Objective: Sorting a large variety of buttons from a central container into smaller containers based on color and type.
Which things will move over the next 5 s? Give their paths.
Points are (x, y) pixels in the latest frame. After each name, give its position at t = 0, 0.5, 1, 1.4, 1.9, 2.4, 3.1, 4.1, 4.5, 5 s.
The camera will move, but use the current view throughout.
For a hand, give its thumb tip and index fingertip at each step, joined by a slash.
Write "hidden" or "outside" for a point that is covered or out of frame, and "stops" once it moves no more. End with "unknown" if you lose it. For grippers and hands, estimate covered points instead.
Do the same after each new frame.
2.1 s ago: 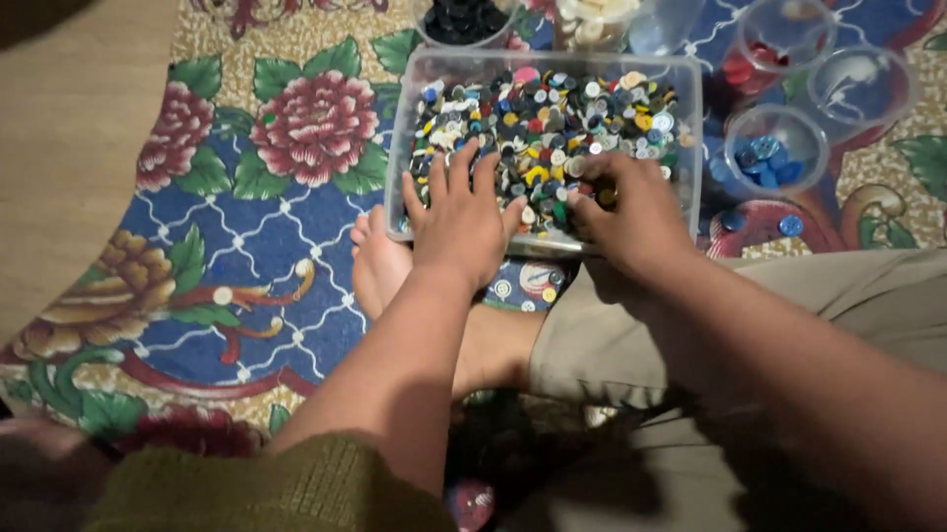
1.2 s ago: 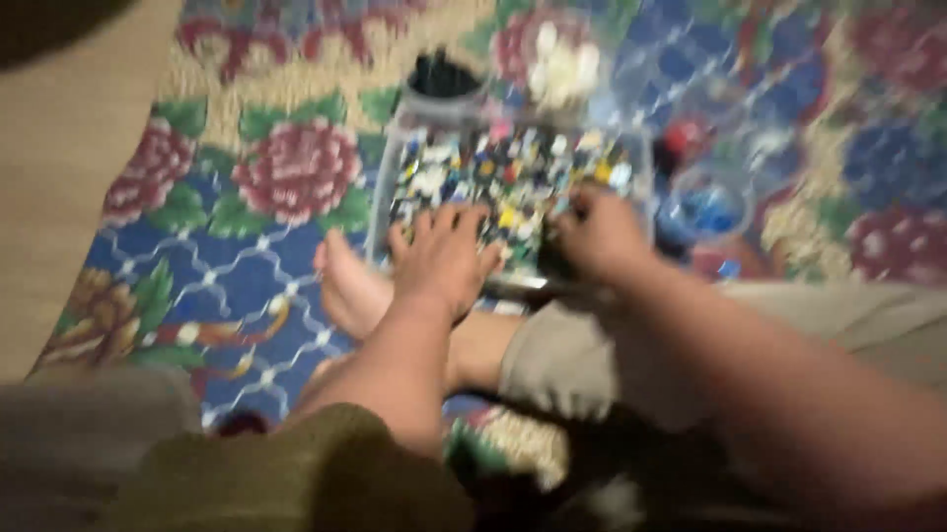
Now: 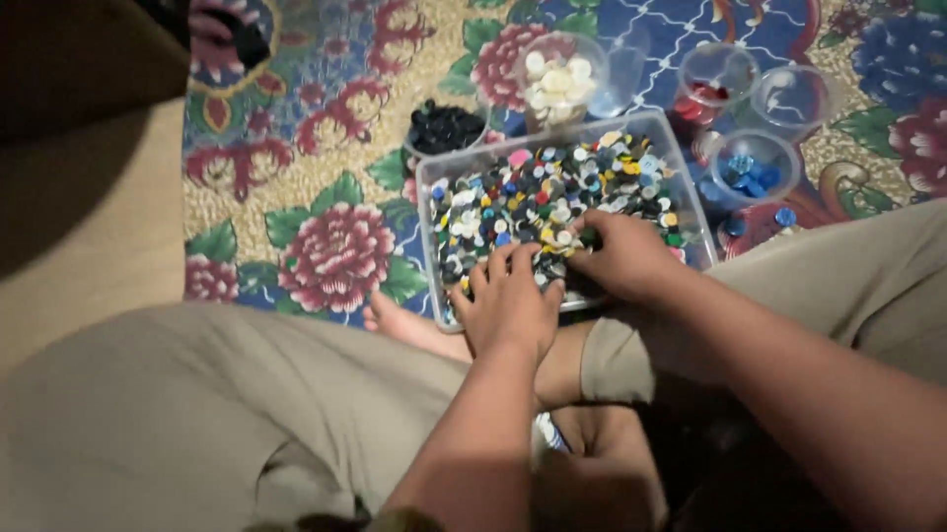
left hand: (559, 281)/(536, 252) (534, 281)/(540, 268) (492, 279)/(496, 244) (520, 288)/(527, 266) (531, 269)/(518, 229) (501, 261)/(500, 246) (513, 286)/(500, 263) (500, 317)/(485, 295) (493, 314)/(481, 301) (488, 273)/(493, 265)
right hand: (574, 260)/(574, 242) (574, 245)/(580, 223) (549, 271)/(565, 229) (553, 260)/(571, 227) (548, 268)/(573, 227) (541, 278)/(559, 224) (539, 284)/(545, 243) (552, 297)/(551, 283) (569, 295)/(565, 258) (588, 224)/(606, 174)

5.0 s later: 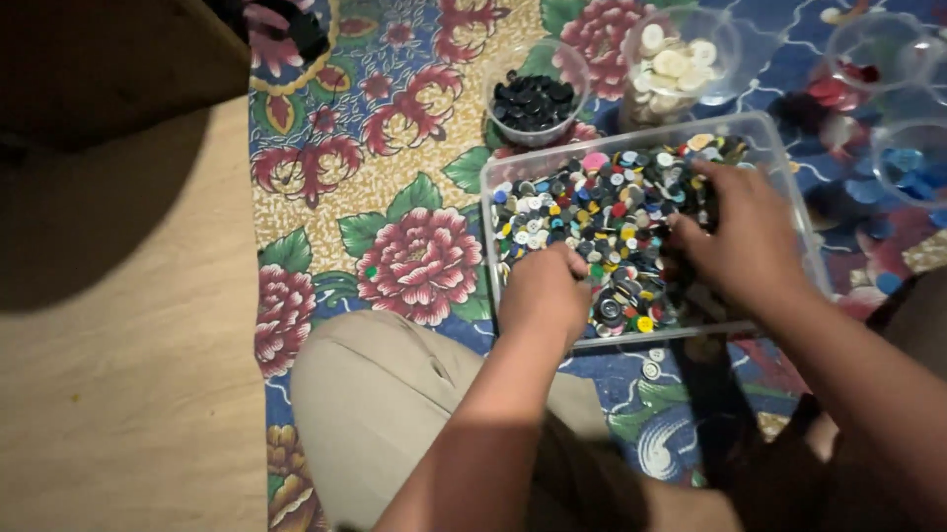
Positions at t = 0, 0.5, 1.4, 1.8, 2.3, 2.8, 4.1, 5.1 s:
small red button: hidden hidden hidden hidden (665, 191) (695, 204) (723, 164) (803, 55)
left hand: (575, 292)/(579, 283) (590, 257)/(598, 211) (586, 236)/(576, 190) (584, 243)/(570, 189) (623, 244)/(624, 223) (626, 247)/(629, 238) (614, 240)/(624, 226) (580, 247)/(586, 238)
right hand: (683, 225)/(700, 165) (671, 214)/(643, 172) (604, 191)/(601, 173) (607, 197)/(604, 183) (675, 198)/(676, 206) (712, 218)/(701, 213) (749, 163)/(731, 160) (866, 37)/(861, 32)

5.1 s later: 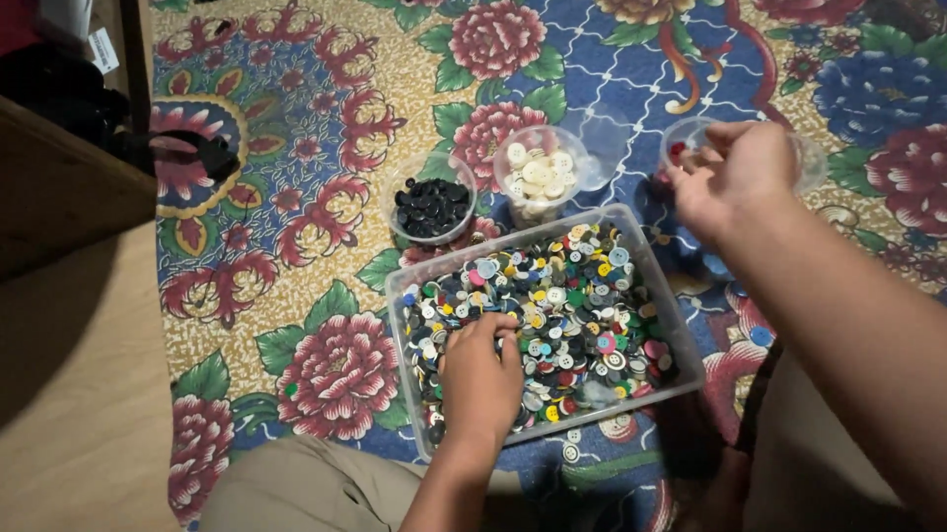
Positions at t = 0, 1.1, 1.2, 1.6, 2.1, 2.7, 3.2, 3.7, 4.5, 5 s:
dark blue button: hidden hidden hidden hidden hidden hidden hidden hidden (595, 301) (623, 282)
left hand: (508, 340)/(514, 329) (497, 355)/(474, 305) (497, 354)/(474, 305) (498, 352)/(476, 303) (497, 351)/(481, 303) (491, 350)/(476, 303) (492, 355)/(476, 307) (553, 377)/(552, 364) (512, 314)/(511, 304) (509, 311)/(503, 307)
right hand: (722, 136)/(719, 131) (567, 339)/(538, 300) (580, 322)/(551, 296) (544, 325)/(536, 279) (588, 285)/(576, 271) (578, 321)/(561, 285) (514, 320)/(506, 292) (590, 371)/(568, 337) (602, 296)/(600, 290) (634, 271)/(615, 279)

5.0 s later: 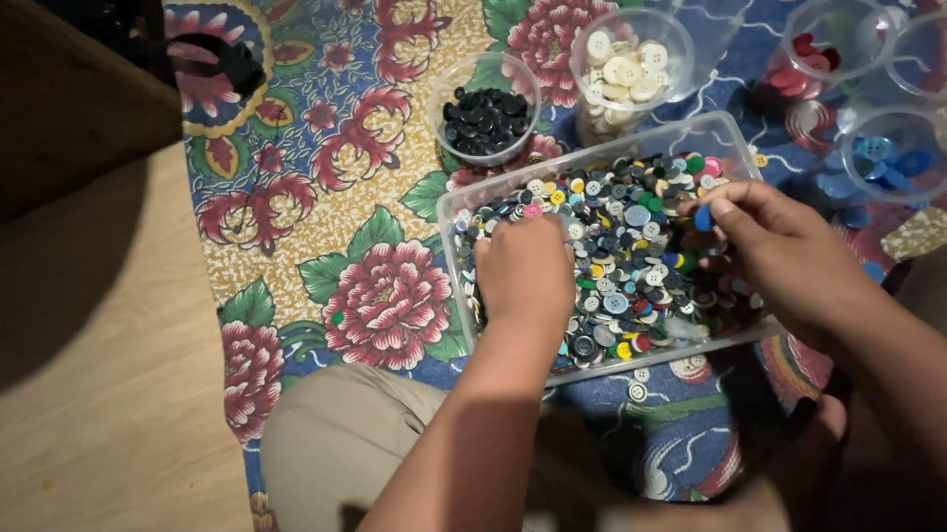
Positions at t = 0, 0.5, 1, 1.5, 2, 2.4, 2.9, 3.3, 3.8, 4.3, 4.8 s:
left hand: (560, 252)/(553, 247) (614, 271)/(618, 260) (738, 243)/(726, 206) (636, 263)/(631, 240) (580, 295)/(580, 267) (582, 340)/(586, 348) (588, 305)/(599, 281) (612, 346)/(621, 344) (606, 342)/(624, 335) (613, 339)/(633, 334) (610, 347)/(618, 328)
right hand: (720, 203)/(693, 213) (715, 216)/(692, 227) (775, 233)/(743, 221) outside/(940, 154) (609, 280)/(631, 235) (671, 319)/(683, 327) (711, 264)/(668, 254) (681, 332)/(643, 330) (676, 344)/(661, 324) (658, 320)/(654, 315) (620, 321)/(618, 263)

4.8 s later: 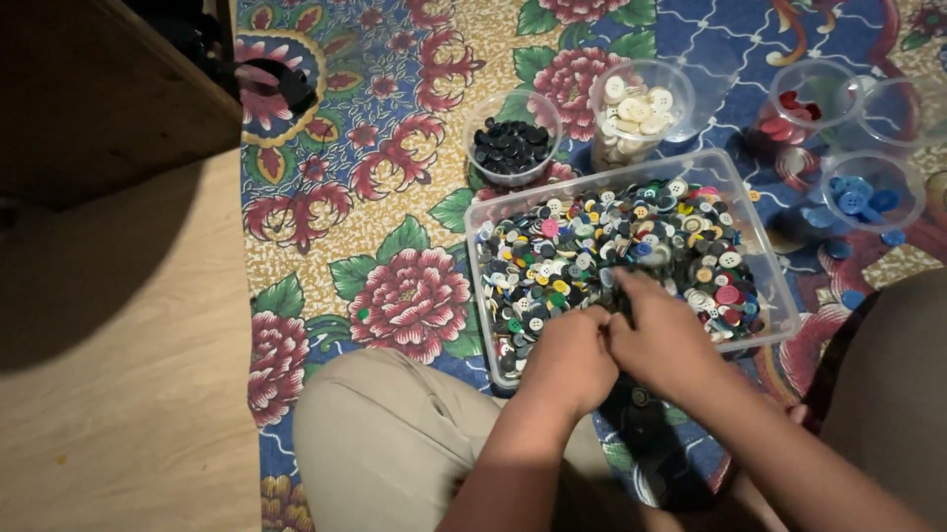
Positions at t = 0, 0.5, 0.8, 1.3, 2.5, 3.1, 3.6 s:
left hand: (607, 340)/(614, 329) (599, 343)/(619, 339) (596, 344)/(619, 342) (597, 346)/(619, 345) (614, 339)/(649, 298) (664, 269)/(677, 250) (637, 303)/(658, 285)
right hand: (617, 322)/(617, 274) (681, 291)/(661, 253) (724, 319)/(723, 264) (723, 319)/(718, 271) (758, 306)/(727, 280) (744, 309)/(731, 281) (704, 317)/(712, 292)

